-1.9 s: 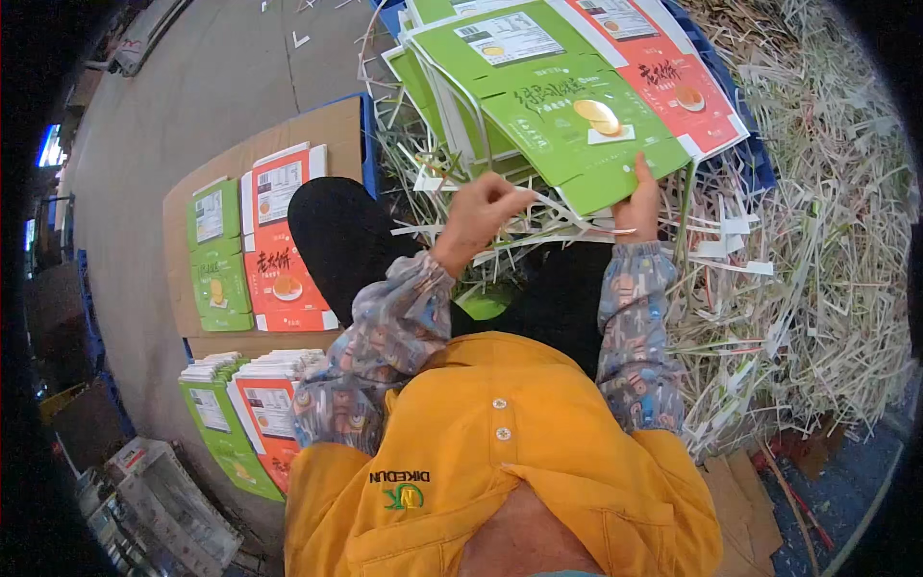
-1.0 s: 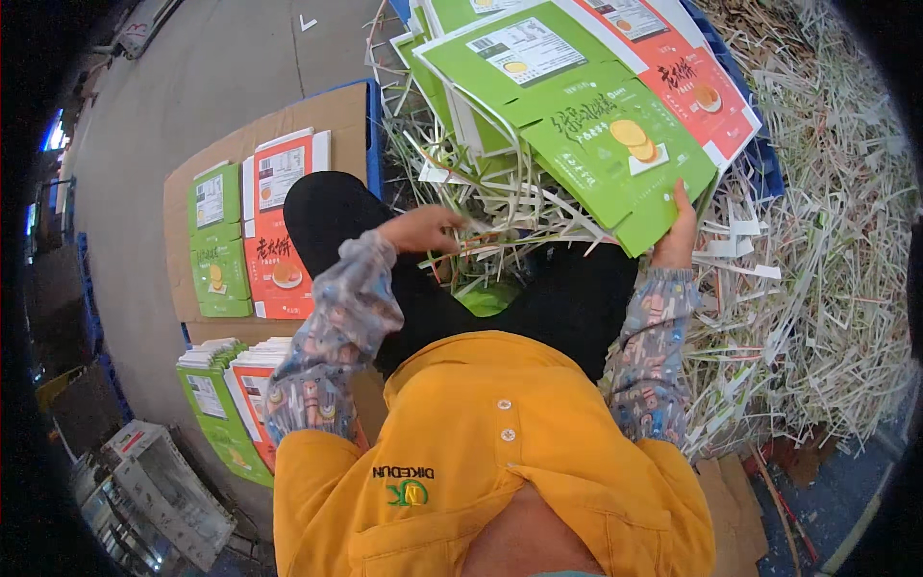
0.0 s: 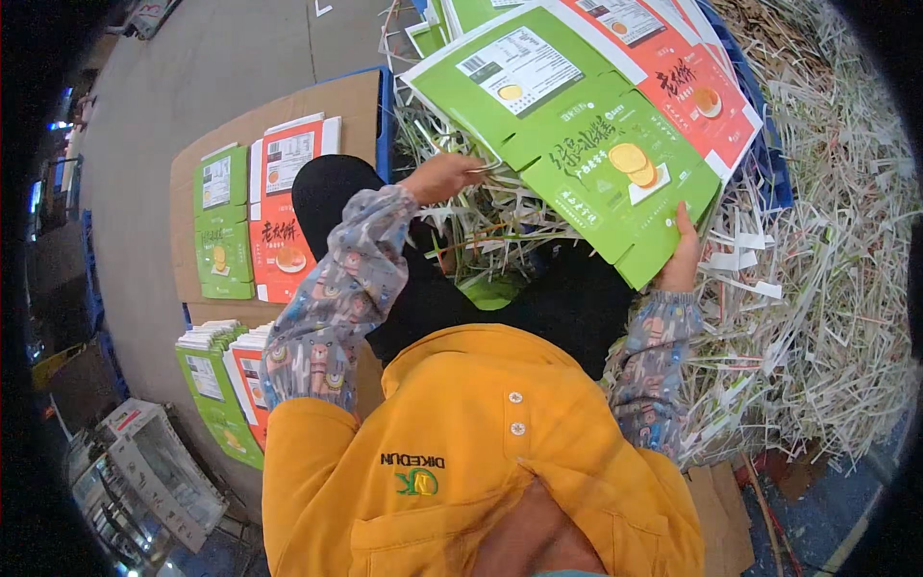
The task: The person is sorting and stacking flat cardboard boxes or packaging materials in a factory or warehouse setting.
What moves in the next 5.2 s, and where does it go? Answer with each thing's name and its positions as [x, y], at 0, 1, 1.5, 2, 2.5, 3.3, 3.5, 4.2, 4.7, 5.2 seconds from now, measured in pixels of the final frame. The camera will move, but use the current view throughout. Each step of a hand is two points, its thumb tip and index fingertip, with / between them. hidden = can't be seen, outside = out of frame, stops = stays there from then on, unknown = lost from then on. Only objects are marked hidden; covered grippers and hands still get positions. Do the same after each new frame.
green carton blanks: [570, 141] [584, 138] [592, 120] [594, 147] [579, 128] [537, 124] [510, 111] [472, 117] [437, 102] [436, 115]
orange-red carton blanks: [671, 72] [670, 63] [680, 61] [668, 69] [653, 61] [652, 62] [652, 69] [635, 79] [648, 74] [621, 92]
white and green paper trim strip: [469, 151] [451, 65] [468, 33] [420, 37] hidden hidden hidden hidden hidden hidden
left hand: [476, 180]/[482, 178] [434, 81]/[430, 84] [424, 48]/[430, 57] [388, 35]/[375, 29] [405, 92]/[399, 93] [435, 173]/[452, 172] [487, 179]/[493, 163] [429, 181]/[433, 166] [352, 144]/[358, 131] [357, 163]/[361, 145]
right hand: [687, 204]/[667, 194] [684, 222]/[677, 212] [692, 217]/[682, 207] [706, 237]/[687, 221] [705, 223]/[686, 205] [640, 223]/[625, 203] [585, 224]/[580, 212] [686, 163]/[676, 154] [695, 169]/[696, 160] [600, 102]/[617, 77]

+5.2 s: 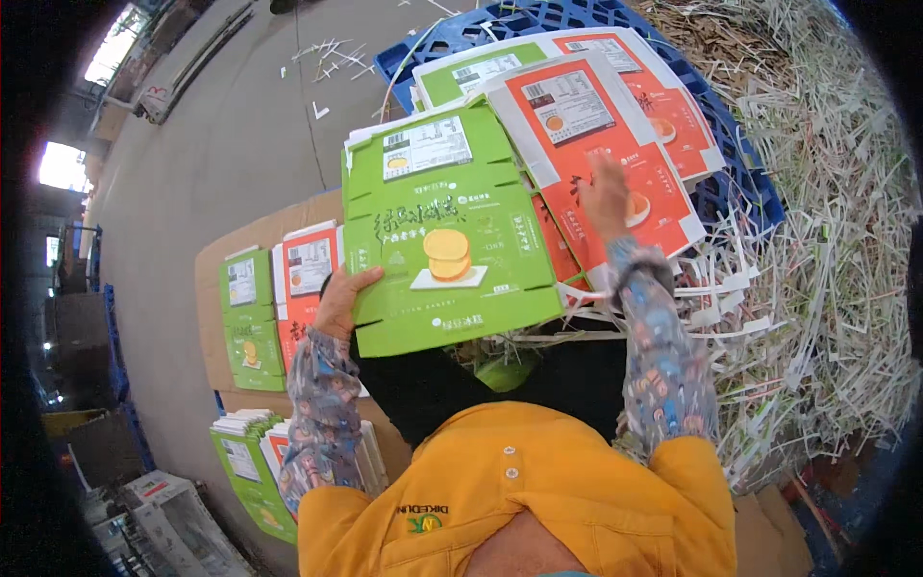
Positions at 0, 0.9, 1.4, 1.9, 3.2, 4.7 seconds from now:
green carton blanks: [440, 224] [262, 303] [360, 117] [508, 157] [331, 126] [260, 334]
left hand: [378, 273]/[380, 255] [190, 419]/[189, 402] [258, 209]/[265, 174] [411, 178]/[408, 162] [306, 220]/[294, 208] [279, 378]/[276, 381]
right hand: [583, 183]/[593, 155] [513, 159]/[523, 132] [600, 66]/[634, 36] [631, 114]/[674, 77] [564, 62]/[577, 44] [601, 204]/[607, 200]

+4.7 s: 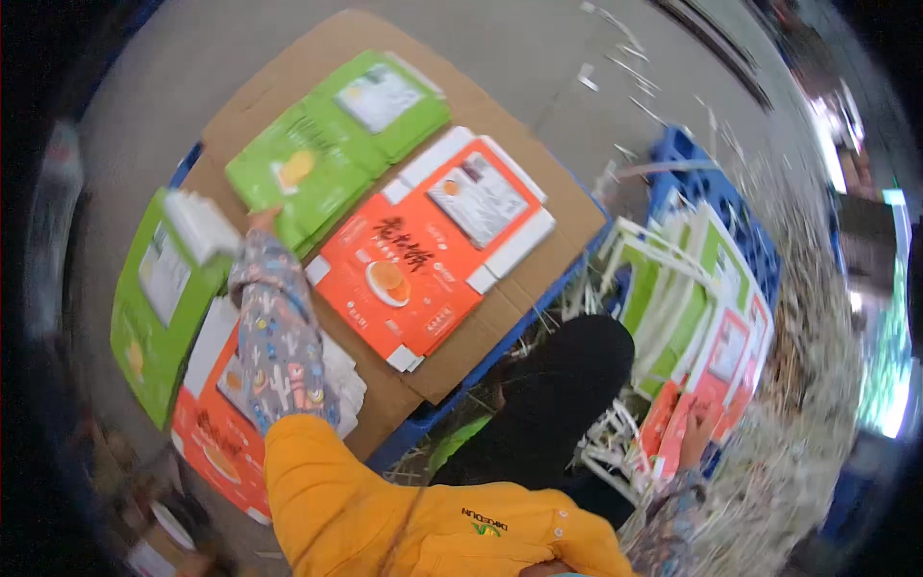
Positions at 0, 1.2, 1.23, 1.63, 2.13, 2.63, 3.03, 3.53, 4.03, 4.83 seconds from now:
green carton blanks: [332, 144] [404, 175] stops
orange-red carton blanks: [717, 378] [717, 378] [717, 378] [694, 386] [686, 382] [689, 391] [685, 393] [676, 387] [685, 397] [699, 413]
left hand: [300, 204]/[292, 201] [621, 367]/[625, 355] [636, 391]/[639, 381] [646, 419]/[644, 416] [633, 395]/[627, 386] [643, 406]/[639, 399] [625, 425]/[627, 416] [631, 405]/[633, 381] [651, 425]/[650, 414] [666, 455]/[669, 440]
right hand: [699, 427]/[700, 426] [686, 454]/[684, 462] [686, 448]/[683, 455] [689, 467]/[690, 467] [669, 466]/[674, 470] [667, 475]/[671, 472] [668, 478]/[672, 473] [670, 477]/[672, 472] [685, 489]/[685, 485] [665, 484]/[658, 476]

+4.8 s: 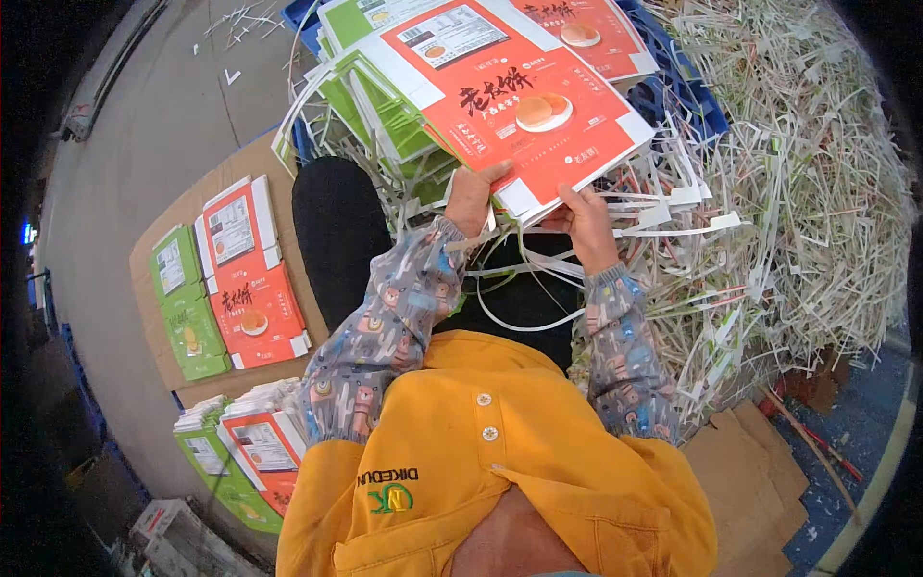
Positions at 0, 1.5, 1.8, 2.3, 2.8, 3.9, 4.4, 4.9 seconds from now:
orange-red carton blanks: [505, 94] [481, 73] [485, 78] [498, 86] [493, 85] [484, 87] [484, 88] [442, 77]
bunch of long white and red trim strips: [555, 219] [540, 188] [552, 196] [554, 211] [564, 195] [568, 176] [563, 175] [589, 154]
left hand: [511, 166]/[507, 150] [496, 132]/[490, 120] [505, 139]/[500, 128] [520, 150]/[513, 136] [518, 153]/[514, 139] [502, 159]/[496, 143] [498, 160]/[495, 147] [442, 137]/[437, 127]
right hand: [566, 184]/[555, 186] [518, 185]/[511, 186] [532, 194]/[530, 199] [548, 201]/[539, 208] [554, 191]/[547, 195] [562, 176]/[559, 184] [549, 179]/[545, 178] [591, 199]/[593, 197]

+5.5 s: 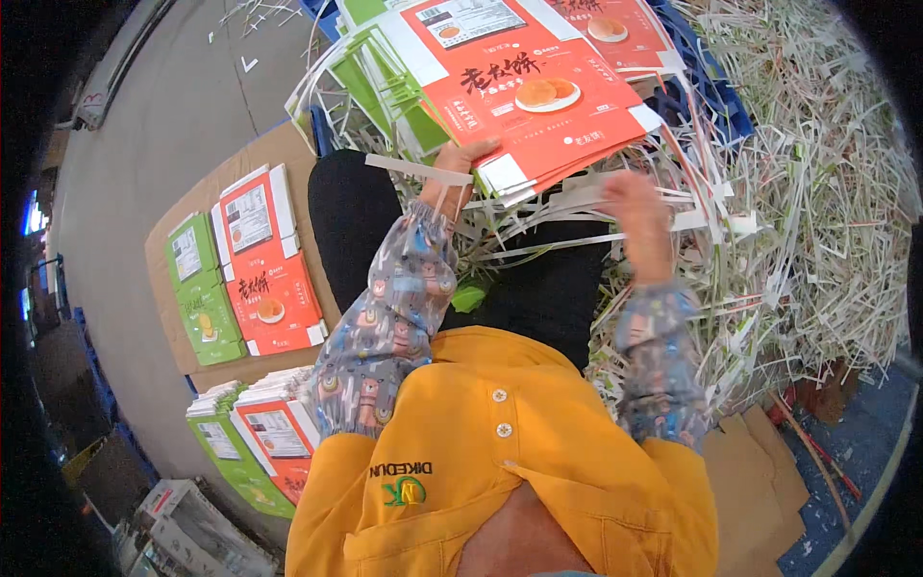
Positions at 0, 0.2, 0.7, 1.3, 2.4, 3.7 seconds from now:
orange-red carton blanks: [512, 75] [520, 85] [553, 82] [578, 91] [675, 133] [522, 121]
left hand: [497, 137]/[493, 126] [508, 156]/[508, 158] [482, 200]/[479, 199] [481, 126]/[473, 129] [456, 106]/[430, 63] [474, 170]/[471, 153]
right hand: [636, 176]/[624, 168] [596, 145]/[580, 137] [645, 127]/[641, 121] [673, 152]/[669, 144] [802, 237]/[789, 208] [608, 218]/[598, 207]

